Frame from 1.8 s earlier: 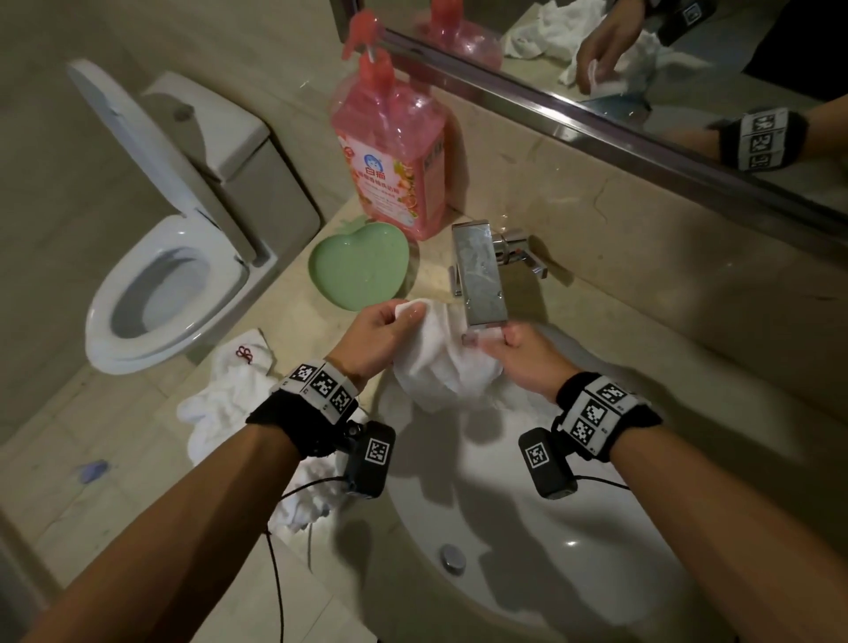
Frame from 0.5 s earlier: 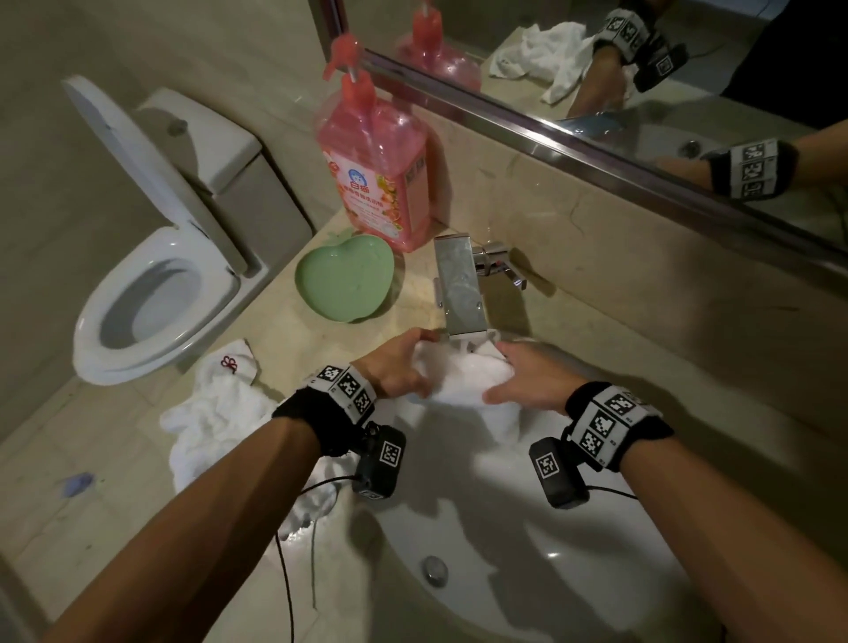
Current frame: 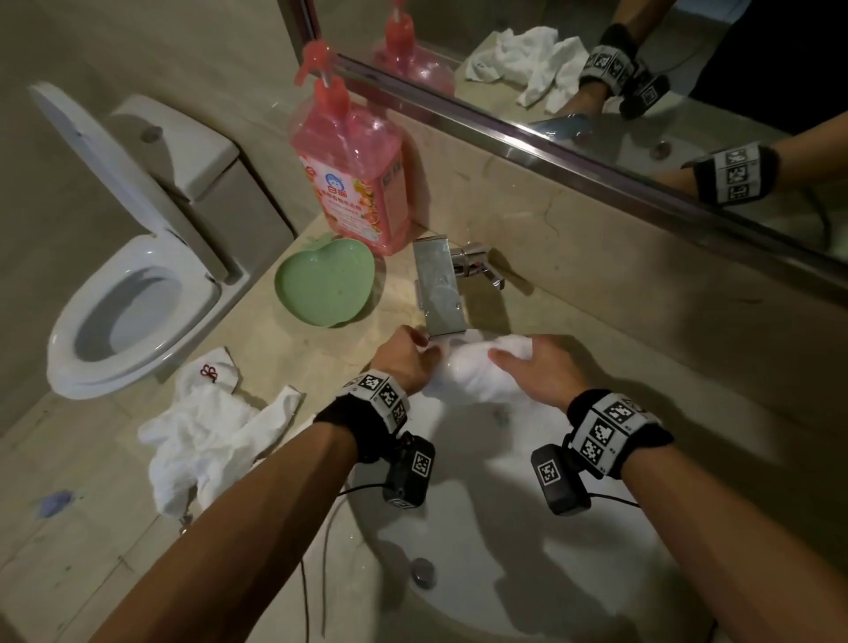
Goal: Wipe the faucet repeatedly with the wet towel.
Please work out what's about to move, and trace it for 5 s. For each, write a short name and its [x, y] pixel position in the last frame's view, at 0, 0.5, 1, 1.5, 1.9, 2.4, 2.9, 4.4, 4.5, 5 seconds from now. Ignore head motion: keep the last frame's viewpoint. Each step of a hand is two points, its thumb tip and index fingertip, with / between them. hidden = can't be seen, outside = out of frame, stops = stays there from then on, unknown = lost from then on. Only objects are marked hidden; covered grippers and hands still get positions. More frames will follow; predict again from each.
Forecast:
small white wet towel: [474, 367] [458, 368] [435, 364] [485, 354] [446, 362] [446, 367] [478, 362] [473, 361] [466, 360] [443, 358]
left hand: [438, 345]/[423, 341] [421, 371]/[426, 343] [397, 343]/[393, 348] [461, 354]/[468, 338] [416, 332]/[410, 335] [420, 418]/[413, 363] [462, 367]/[453, 356] [435, 331]/[454, 335] [426, 319]/[438, 332] [431, 346]/[434, 351]
right hand: [491, 348]/[506, 348] [484, 361]/[487, 367] [466, 357]/[467, 351] [499, 341]/[509, 329] [464, 359]/[478, 346] [454, 342]/[458, 341] [467, 398]/[490, 349] [488, 349]/[500, 325] [493, 343]/[497, 331] [419, 381]/[424, 346]

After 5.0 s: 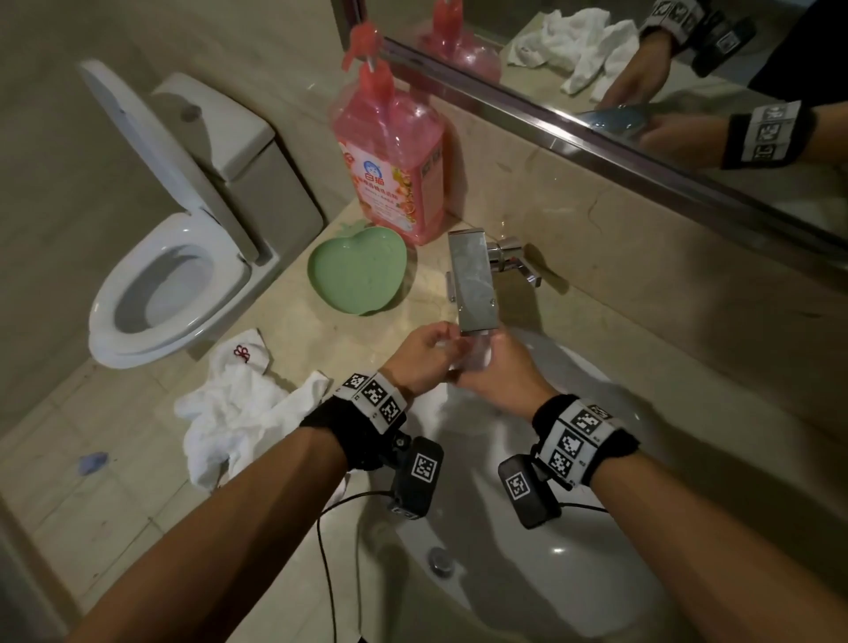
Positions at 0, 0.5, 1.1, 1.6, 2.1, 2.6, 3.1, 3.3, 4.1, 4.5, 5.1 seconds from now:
small white wet towel: [474, 353] [502, 357] [461, 369] [493, 368] [494, 366] [484, 358] [486, 357] [491, 358] [475, 352] [460, 349] [474, 379]
left hand: [462, 340]/[465, 346] [505, 397]/[498, 366] [454, 375]/[466, 344] [486, 337]/[479, 330] [498, 333]/[476, 345] [466, 379]/[462, 330] [461, 349]/[462, 350] [467, 355]/[465, 349] [456, 347]/[452, 329] [445, 357]/[446, 338] [461, 369]/[473, 357]
right hand: [449, 375]/[455, 340] [520, 371]/[503, 338] [458, 412]/[471, 364] [489, 407]/[487, 383] [503, 379]/[509, 358] [496, 376]/[486, 355] [479, 377]/[486, 363] [494, 371]/[497, 364] [484, 363]/[474, 343] [472, 338]/[473, 316] [464, 362]/[481, 385]

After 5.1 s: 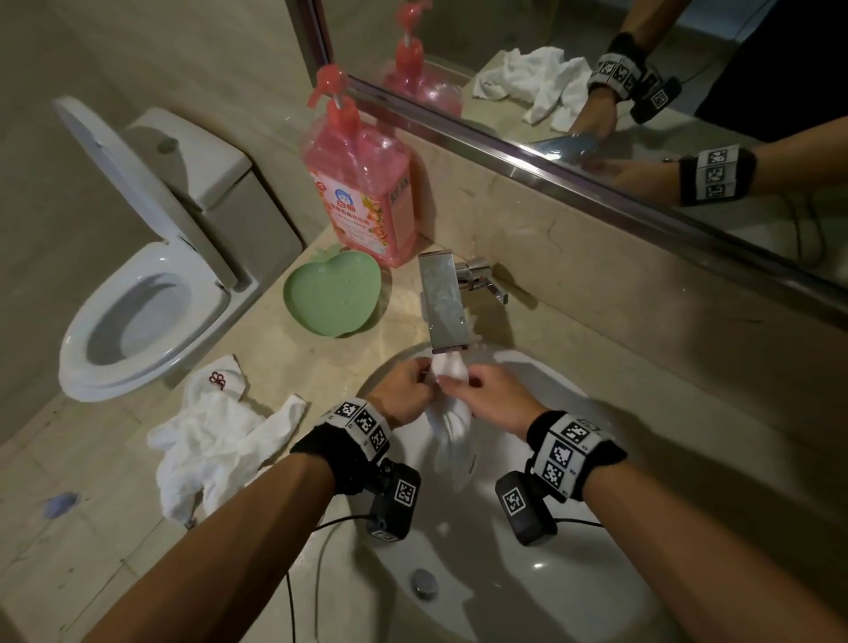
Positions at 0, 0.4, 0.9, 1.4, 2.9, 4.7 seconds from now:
small white wet towel: [449, 395] [442, 388] [446, 380] [454, 383] [433, 372] [464, 372]
left hand: [436, 386]/[448, 374] [414, 382]/[432, 367] [432, 379]/[437, 363] [429, 354]/[438, 365] [425, 339]/[413, 350] [454, 381]/[446, 361]
right hand: [439, 379]/[456, 401] [455, 372]/[450, 372] [445, 372]/[454, 372] [482, 362]/[483, 363] [438, 369]/[442, 353] [461, 384]/[466, 363]

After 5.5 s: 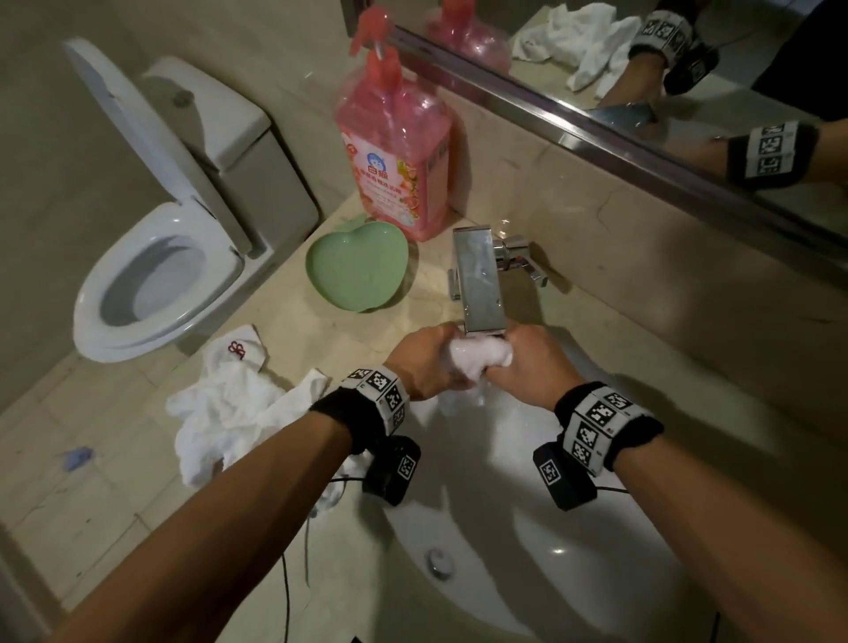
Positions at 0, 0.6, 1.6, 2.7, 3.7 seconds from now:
small white wet towel: [477, 355] [503, 356] [483, 363] [488, 362] [472, 357]
left hand: [472, 383]/[461, 341] [481, 364]/[483, 324] [459, 378]/[462, 340] [487, 370]/[483, 360] [473, 375]/[453, 352]
right hand: [485, 371]/[482, 347] [531, 360]/[518, 334] [482, 384]/[482, 345] [486, 372]/[490, 371] [480, 369]/[481, 352]

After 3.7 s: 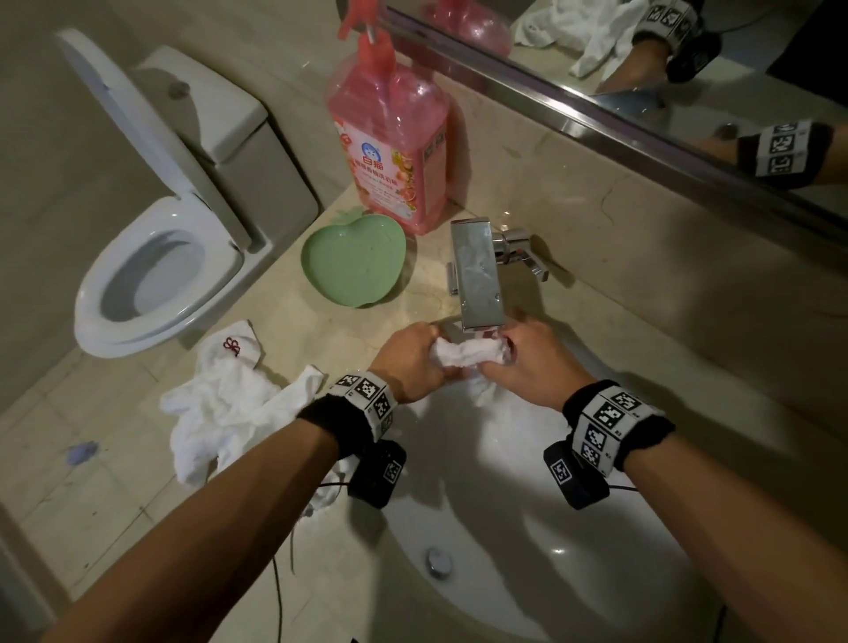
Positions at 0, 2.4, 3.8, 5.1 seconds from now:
small white wet towel: [472, 353] [490, 359] [495, 360] [484, 351]
left hand: [473, 372]/[452, 348] [472, 363]/[465, 344] [467, 354]/[469, 314] [473, 370]/[493, 340]
right hand: [480, 366]/[481, 348] [488, 367]/[492, 366] [521, 366]/[521, 322] [486, 359]/[481, 350]

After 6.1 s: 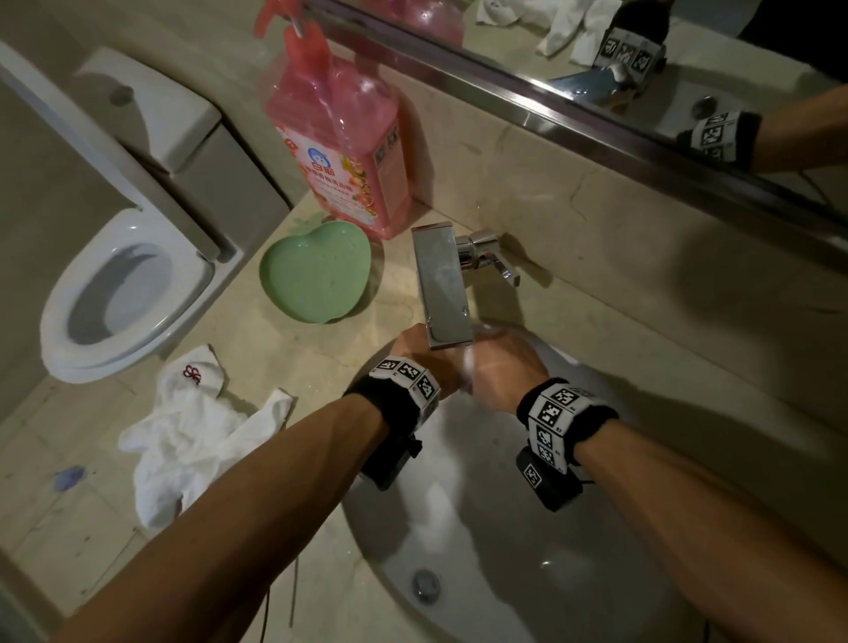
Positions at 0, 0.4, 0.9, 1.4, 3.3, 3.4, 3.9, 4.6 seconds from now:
small white wet towel: [468, 363] [464, 361] [423, 371] [480, 364] [470, 364] [469, 362] [447, 363] [490, 363]
left hand: [452, 369]/[439, 351] [437, 358]/[434, 321] [411, 370]/[406, 346] [456, 338]/[450, 334] [467, 365]/[459, 344] [477, 366]/[474, 350] [441, 389]/[440, 333] [472, 347]/[476, 335]
right hand: [461, 373]/[474, 378] [443, 391]/[447, 343] [430, 369]/[415, 364] [485, 342]/[495, 338] [468, 370]/[473, 371] [464, 372]/[470, 367] [469, 382]/[435, 356] [486, 368]/[491, 349]

